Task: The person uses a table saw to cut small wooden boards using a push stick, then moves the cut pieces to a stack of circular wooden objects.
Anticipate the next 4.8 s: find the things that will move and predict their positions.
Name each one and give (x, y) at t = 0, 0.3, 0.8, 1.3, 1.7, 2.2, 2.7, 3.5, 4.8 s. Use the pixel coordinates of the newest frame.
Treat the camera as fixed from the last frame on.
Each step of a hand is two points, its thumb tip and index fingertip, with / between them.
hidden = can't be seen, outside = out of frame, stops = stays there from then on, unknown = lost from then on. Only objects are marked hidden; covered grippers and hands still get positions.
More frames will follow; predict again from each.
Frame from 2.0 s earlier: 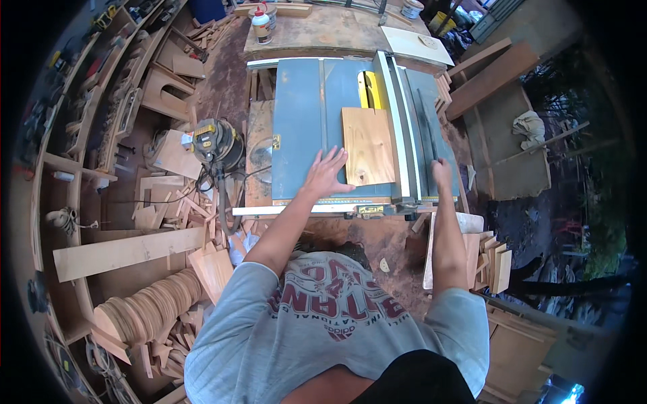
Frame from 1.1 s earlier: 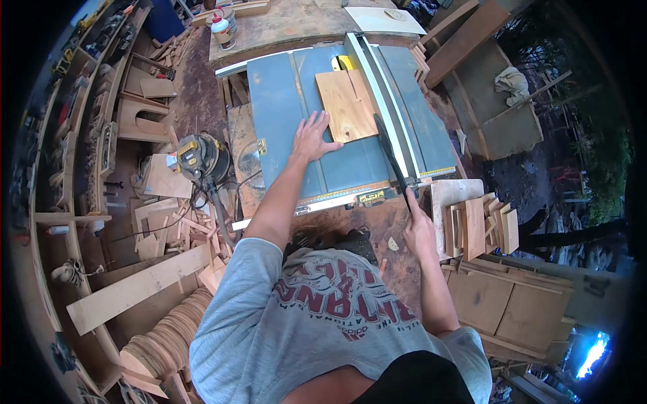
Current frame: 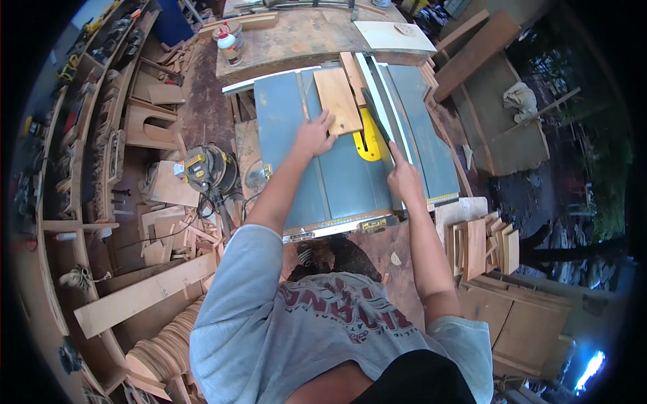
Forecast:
black push stick: (378, 123) (374, 73) (424, 229) (402, 196) (402, 183) (410, 217) (406, 248) (397, 200) (374, 120)
light wooden board with a knot: (337, 101) (344, 148) (372, 209) (377, 192) (375, 190) (374, 183) (370, 171) (362, 139) (342, 103)
narrow wooden strip: (354, 78) (350, 43) (337, 42) stops
left hand: (334, 139)/(331, 117) (343, 194)/(343, 170) (360, 222)/(348, 183) (363, 202)/(352, 166) (374, 230)/(360, 192) (374, 229)/(359, 186) (373, 211)/(355, 169) (365, 183)/(347, 143) (342, 137)/(339, 117)
right hand: (397, 171)/(394, 142) (391, 114)/(392, 93) (399, 258)/(403, 251) (384, 252)/(386, 244) (380, 237)/(382, 230) (409, 277)/(413, 261) (416, 306)/(419, 282) (409, 263)/(411, 232) (384, 162)/(385, 132)

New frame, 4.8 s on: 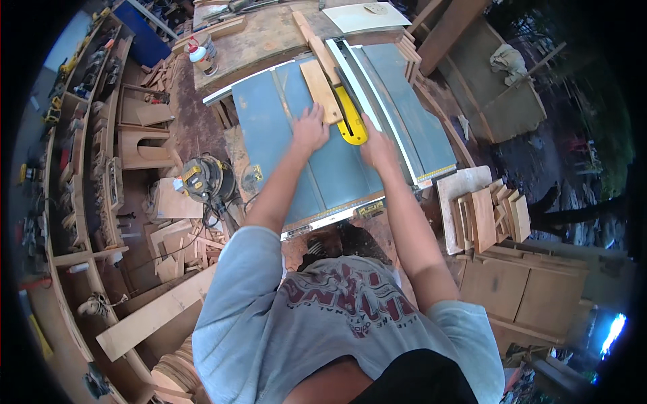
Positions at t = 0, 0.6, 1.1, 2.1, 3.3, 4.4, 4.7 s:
black push stick: (354, 103) (400, 170) (418, 209) (400, 216) (384, 169) (366, 136) (369, 124)
light wooden board with a knot: (320, 92) (345, 164) (378, 173) (366, 149) (349, 117) (328, 95) (335, 84)
narrow wooden strip: (326, 61) (310, 38) stops
left hand: (326, 125)/(320, 107) (344, 176)/(317, 153) (375, 182)/(363, 167) (369, 171)/(357, 155) (369, 184)/(364, 165) (312, 210)/(322, 207) (315, 208)/(325, 205)
right hand: (371, 144)/(367, 113) (390, 226)/(392, 218) (413, 266)/(419, 249) (422, 272)/(420, 245) (409, 231)/(404, 195) (388, 199)/(385, 162) (381, 185)/(378, 149)

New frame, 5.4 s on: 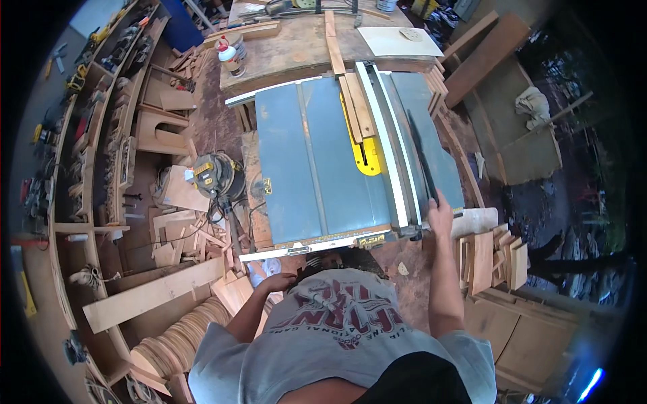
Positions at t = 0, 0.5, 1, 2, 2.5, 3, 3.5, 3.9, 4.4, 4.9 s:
black push stick: (423, 160) (364, 96) (399, 100) hidden hidden hidden hidden (439, 169) stops
light wooden board with a knot: (350, 109) (350, 110) (291, 137) hidden hidden hidden hidden hidden hidden hidden
narrow wooden strip: (330, 24) (330, 24) (330, 24) (330, 24) (330, 22) (324, 45) (310, 71) (276, 127) (273, 134) (275, 133)
narrow wooden strip: (336, 56) (336, 56) (336, 56) (336, 56) (336, 56) (311, 51) (304, 76) (273, 140) stops
left hand: (296, 279)/(297, 277) (301, 276)/(306, 274) (287, 251)/(295, 241) (248, 233)/(227, 225) (292, 145)/(275, 133) (290, 143)/(275, 133) (288, 141)/(272, 128) (279, 138)/(252, 133) (284, 134)/(258, 131) (284, 134)/(259, 128)
right hand: (432, 201)/(436, 186) (388, 138)/(381, 113) (412, 144)/(411, 119) (342, 49)/(342, 43) (323, 35)/(335, 31) (312, 62)/(319, 56) (302, 85)/(312, 62) (339, 94)/(327, 79) (354, 82)/(348, 74) (371, 125)/(372, 120)

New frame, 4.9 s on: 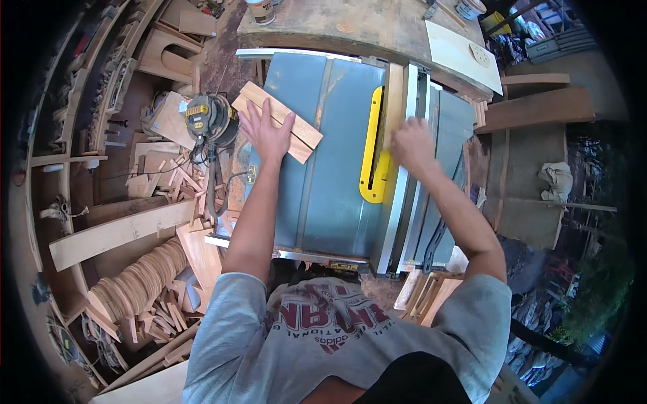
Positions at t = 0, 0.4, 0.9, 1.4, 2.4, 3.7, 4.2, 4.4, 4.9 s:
narrow wooden strip: (283, 115) (289, 112) (290, 114) (280, 151) (98, 295) (98, 303) (100, 305) (98, 311) (98, 312)
narrow wooden strip: (273, 128) (277, 126) (276, 119) (269, 160) (101, 307) (100, 322) stops
narrow wooden strip with a knot: (394, 106) (389, 74) (343, 71) (291, 122) (92, 285) (91, 293) (93, 295) (92, 296) (94, 302)
left hand: (293, 117)/(267, 99) (291, 119)/(272, 98) (293, 112)/(257, 100) (262, 160)/(270, 155) (156, 325)/(156, 321) (110, 320)/(108, 323) (110, 331)/(109, 336) (112, 327)/(111, 332) (118, 325)/(109, 332)
right hand: (397, 147)/(401, 143) (386, 94)/(379, 68) (334, 72)/(340, 56) (289, 167)/(301, 133) (107, 306)/(98, 282) (99, 302)/(97, 295) (101, 305)/(97, 291) (100, 305)/(97, 291) (104, 312)/(100, 295)

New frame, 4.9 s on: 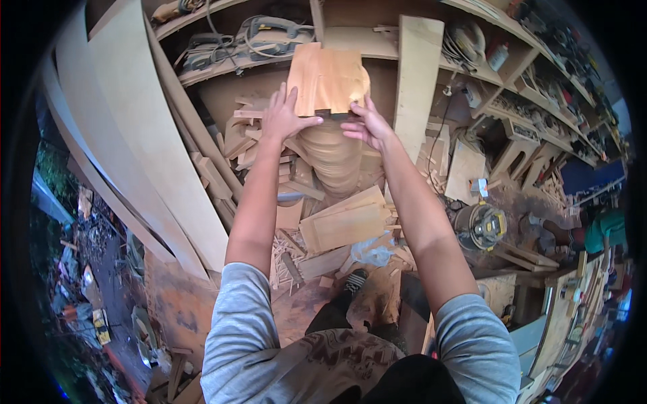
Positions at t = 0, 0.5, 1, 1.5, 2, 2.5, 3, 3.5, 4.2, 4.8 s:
left hand: (320, 123)/(295, 88) (353, 267)/(351, 263) (392, 332)/(387, 325) (385, 351)/(389, 338) (384, 384)/(390, 374) (385, 377)/(378, 370) (437, 345)/(427, 347) (450, 336)/(447, 344) (443, 334)/(441, 342) (433, 335)/(432, 341)
right hand: (352, 104)/(366, 98) (376, 332)/(373, 330) (352, 397)/(352, 393) outside outside outside outside/(406, 399) outside outside outside

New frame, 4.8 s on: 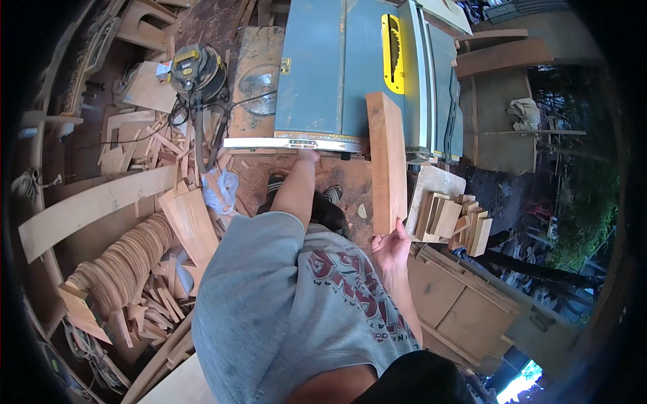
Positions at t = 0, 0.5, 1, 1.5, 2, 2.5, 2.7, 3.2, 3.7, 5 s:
black push stick: (451, 119) (451, 119) (451, 119) (451, 119) (451, 119) (451, 119) (450, 107) (446, 154) (425, 148) (428, 87)
wide reddish wooden board: (387, 164) (387, 165) (374, 166) (387, 138) (387, 126) (395, 106) (390, 97) (392, 80) (395, 67) (394, 28)
left hand: (292, 141)/(305, 136) (304, 142)/(318, 139) (325, 164)/(323, 163) (355, 200)/(357, 149) (360, 180)/(360, 137) (365, 156)/(362, 114) (363, 146)/(360, 105) (364, 125)/(361, 85) (366, 109)/(362, 71) (367, 67)/(368, 42)
right hand: (401, 219)/(388, 213) (399, 220)/(385, 214) (370, 216)/(364, 215) (375, 180)/(366, 181) (376, 169)/(366, 173) (445, 157)/(457, 147) (440, 149)/(452, 137) (444, 217)/(452, 194) (420, 212)/(426, 184) (426, 155)/(433, 124)

